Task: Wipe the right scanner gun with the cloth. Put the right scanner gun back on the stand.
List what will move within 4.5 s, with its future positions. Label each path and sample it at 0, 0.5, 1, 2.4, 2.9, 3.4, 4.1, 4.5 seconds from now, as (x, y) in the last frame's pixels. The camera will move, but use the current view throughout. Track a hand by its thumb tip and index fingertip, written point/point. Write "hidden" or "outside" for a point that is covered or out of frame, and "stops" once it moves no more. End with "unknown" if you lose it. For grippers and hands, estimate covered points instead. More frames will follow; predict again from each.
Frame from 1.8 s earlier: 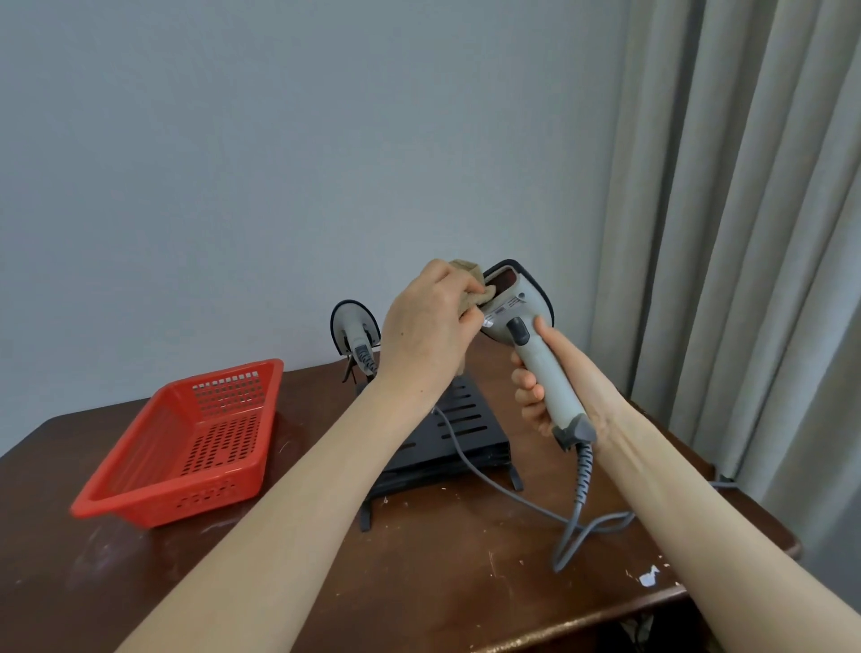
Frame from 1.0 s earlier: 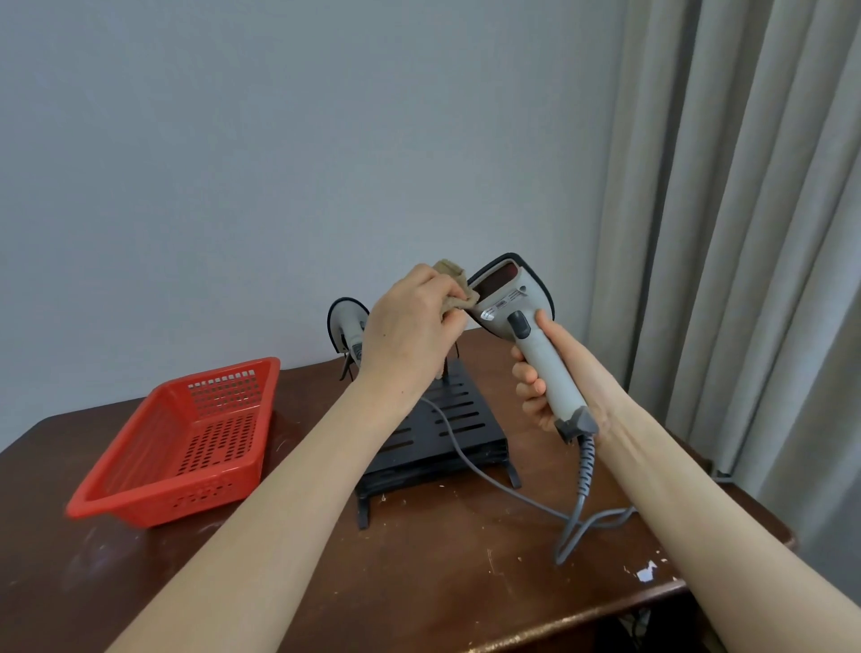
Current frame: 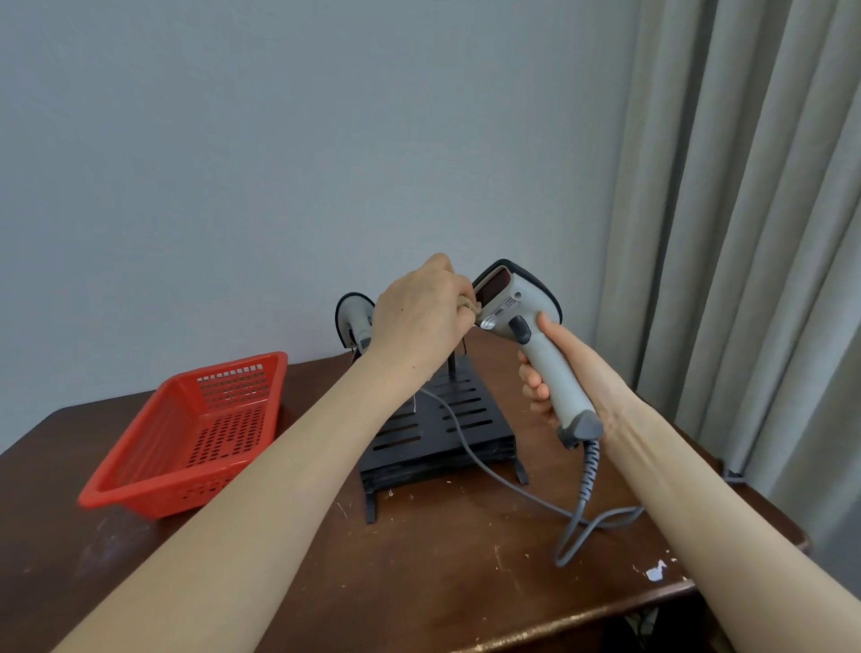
grey barcode scanner gun with dark handle base: (533, 334) (537, 332) (544, 333) (537, 337) (535, 339) (531, 342) (516, 353) (512, 336)
frayed beige cloth: (468, 304) (474, 298) (469, 292) (474, 312) (464, 322) (461, 332) (480, 488) (477, 511)
left hand: (461, 293)/(473, 298) (466, 287)/(476, 287) (456, 290)/(462, 283) (459, 304)/(471, 309) (462, 329)/(474, 316) (455, 342)/(469, 329) (468, 505)/(475, 480) (468, 515)/(484, 507)
right hand: (532, 314)/(517, 360) (539, 309)/(525, 356) (547, 315)/(532, 360) (535, 317)/(523, 365) (530, 322)/(519, 363) (527, 327)/(516, 367) (513, 342)/(501, 367) (515, 327)/(499, 349)

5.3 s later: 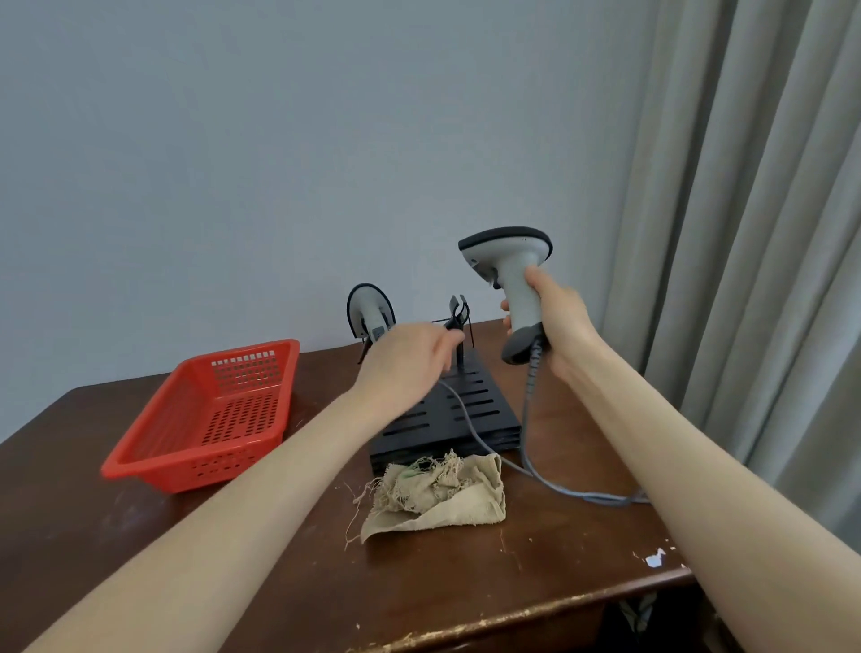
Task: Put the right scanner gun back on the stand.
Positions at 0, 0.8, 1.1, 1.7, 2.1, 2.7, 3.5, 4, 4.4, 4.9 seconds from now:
grey barcode scanner gun with dark handle base: (515, 279) (465, 266) (464, 271) (460, 275) (454, 276) (445, 275) (451, 283) (450, 289) stops
left hand: (460, 325)/(445, 368) (464, 344)/(439, 340) (468, 347)/(438, 337) (469, 341)/(441, 343) (466, 342)/(447, 349) (459, 345)/(446, 348) (463, 343)/(449, 347) (454, 349)/(451, 348) (457, 345)/(445, 343) (435, 335)/(435, 337)
right hand: (525, 270)/(506, 289) (469, 285)/(475, 288) (470, 282)/(476, 284) (472, 284)/(473, 287) (468, 283)/(473, 280) (455, 290)/(460, 273) (459, 302)/(471, 286) (457, 319)/(467, 296) (456, 318)/(467, 295) (452, 318)/(470, 288)

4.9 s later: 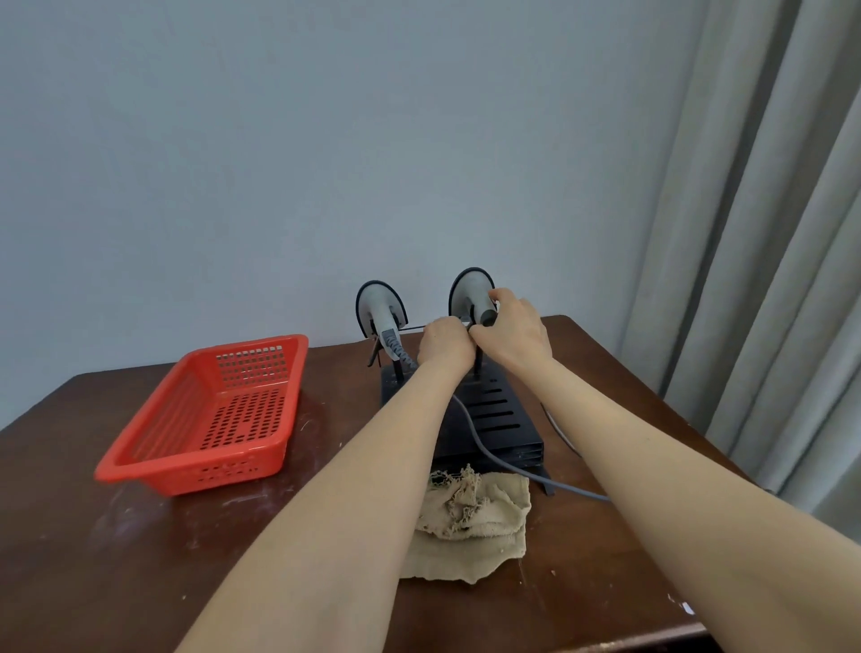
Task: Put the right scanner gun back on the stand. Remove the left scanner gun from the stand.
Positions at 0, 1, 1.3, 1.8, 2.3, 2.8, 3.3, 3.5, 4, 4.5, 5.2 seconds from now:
grey barcode scanner gun: (381, 312) (381, 312) (381, 312) (390, 306) (389, 309) (391, 288) (417, 280) (428, 281) (449, 279) (456, 318) (455, 332)
left hand: (452, 338)/(452, 340) (359, 357)/(337, 334) (407, 374)/(370, 360) (410, 365)/(383, 364) (402, 365)/(382, 366) (401, 362)/(383, 367) (403, 363)/(373, 355) (399, 365)/(372, 353) (396, 319)/(401, 327) (446, 314)/(463, 330) (445, 333)/(462, 352)
right hand: (473, 322)/(492, 290) (416, 293)/(426, 279) (368, 306)/(400, 297) (384, 326)/(406, 312) (378, 330)/(393, 321) (379, 303)/(398, 280) (411, 303)/(416, 314) (431, 306)/(430, 317) (463, 308)/(452, 307) (484, 363)/(478, 352) (439, 323)/(436, 372)

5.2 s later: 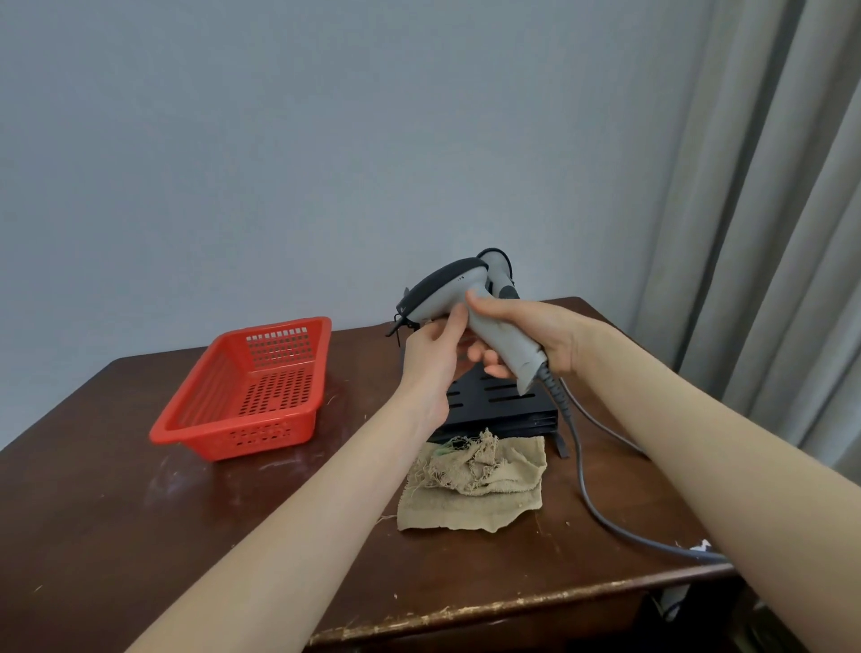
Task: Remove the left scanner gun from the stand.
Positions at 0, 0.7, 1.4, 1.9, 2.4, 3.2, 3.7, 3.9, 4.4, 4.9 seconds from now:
grey barcode scanner gun: (474, 304) (468, 309) (467, 311) (468, 312) (466, 321) (476, 308) (472, 309) (474, 308) (470, 313) (470, 315)
left hand: (465, 304)/(480, 323) (448, 342)/(455, 346) (429, 356)/(432, 347) (385, 336)/(386, 329) (391, 282)/(421, 291) (351, 293)/(394, 300) stops
right hand: (460, 293)/(457, 340) (459, 304)/(453, 340) (462, 305)/(454, 346) (465, 306)/(454, 348) (455, 313)/(444, 355) (456, 317)/(457, 344) (456, 313)/(443, 347) (458, 315)/(456, 344) (449, 319)/(441, 354) (455, 315)/(436, 353)

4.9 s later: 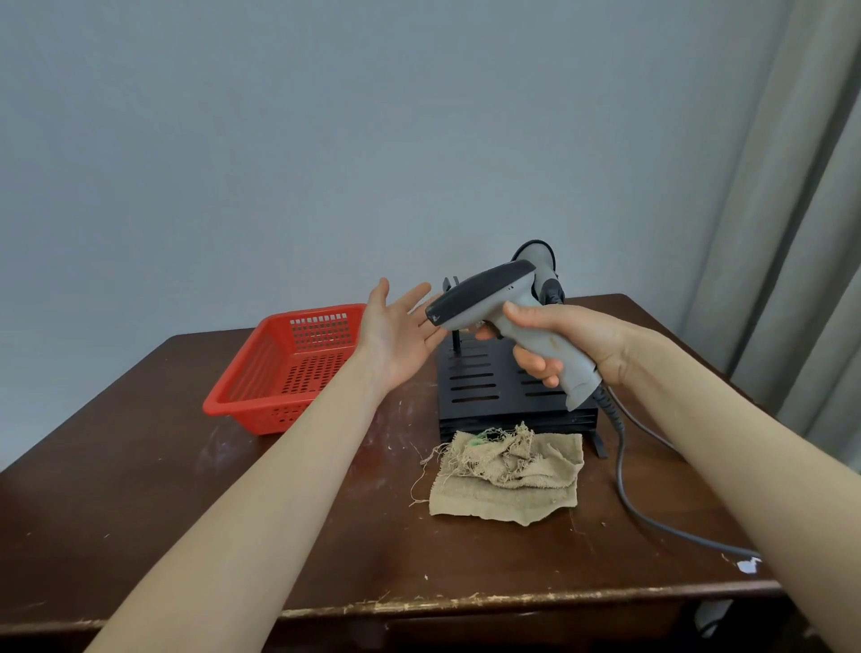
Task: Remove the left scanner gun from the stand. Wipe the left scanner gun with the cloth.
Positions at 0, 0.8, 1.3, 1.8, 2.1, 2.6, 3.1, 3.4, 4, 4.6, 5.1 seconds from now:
grey barcode scanner gun: (513, 306) (531, 309) (544, 310) (548, 299) (531, 294) (513, 299) (519, 298) (521, 302) (528, 307) (522, 294) (532, 311)
frayed beige cloth: (506, 474) (506, 474) (534, 466) (476, 394) (458, 351) (473, 344) (490, 349) (495, 326) (495, 283) (544, 333) (516, 290)
left hand: (390, 279)/(434, 287) (457, 344)/(466, 352) (518, 506)/(539, 447) (457, 379)/(466, 387) (446, 343)/(464, 339) (467, 323)/(450, 301) (473, 311)/(471, 281) (512, 328)/(516, 306) (486, 303)/(496, 266) (540, 352)/(560, 327) (517, 305)/(533, 277)
right hand: (498, 305)/(476, 343) (516, 308)/(488, 341) (533, 301)/(509, 337) (531, 317)/(517, 324) (506, 315)/(508, 313) (481, 317)/(489, 312) (495, 292)/(484, 308) (514, 283)/(489, 308) (531, 283)/(491, 314) (537, 291)/(520, 318) (531, 291)/(507, 322)

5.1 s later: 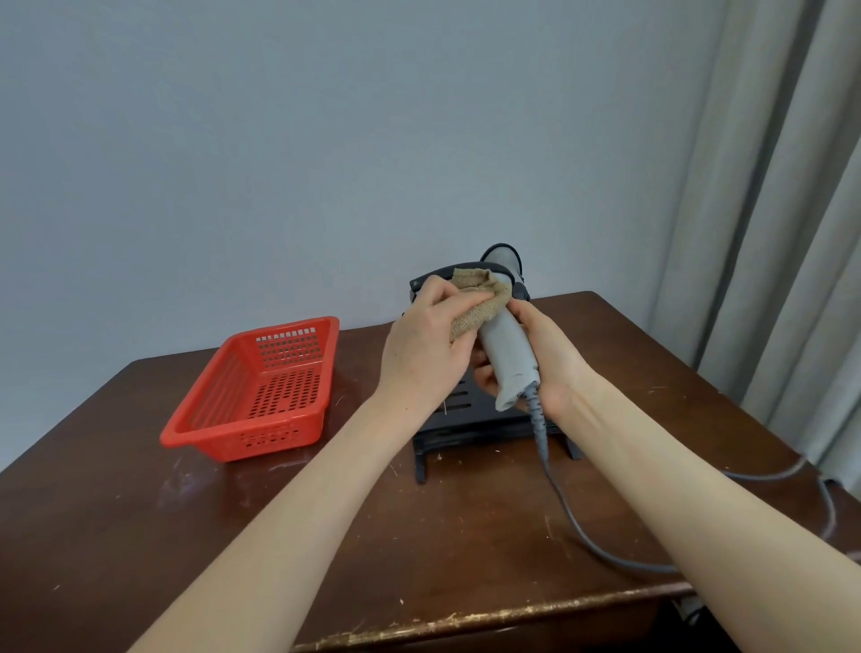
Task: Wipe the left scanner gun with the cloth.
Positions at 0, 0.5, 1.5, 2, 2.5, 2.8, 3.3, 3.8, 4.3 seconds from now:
grey barcode scanner gun: (495, 318) (485, 295) (491, 287) (475, 287) (478, 300) (469, 281) (463, 290) (457, 274) (452, 271)
frayed beige cloth: (476, 299) (507, 327) (509, 336) (496, 325) (458, 280) (484, 324) (431, 313) (442, 294) (447, 310)
left hand: (479, 313)/(494, 284) (496, 346)/(518, 316) (502, 356)/(523, 320) (498, 346)/(519, 310) (460, 295)/(470, 257) (484, 345)/(506, 314) (444, 323)/(437, 293) (430, 309)/(449, 271) (433, 327)/(457, 300)
right hand: (494, 297)/(471, 330) (500, 291)/(491, 319) (507, 286)/(479, 310) (493, 289)/(472, 311) (479, 294)/(458, 310) (483, 290)/(459, 306) (459, 330)/(441, 300) (463, 298)/(433, 297) (473, 300)/(433, 303)

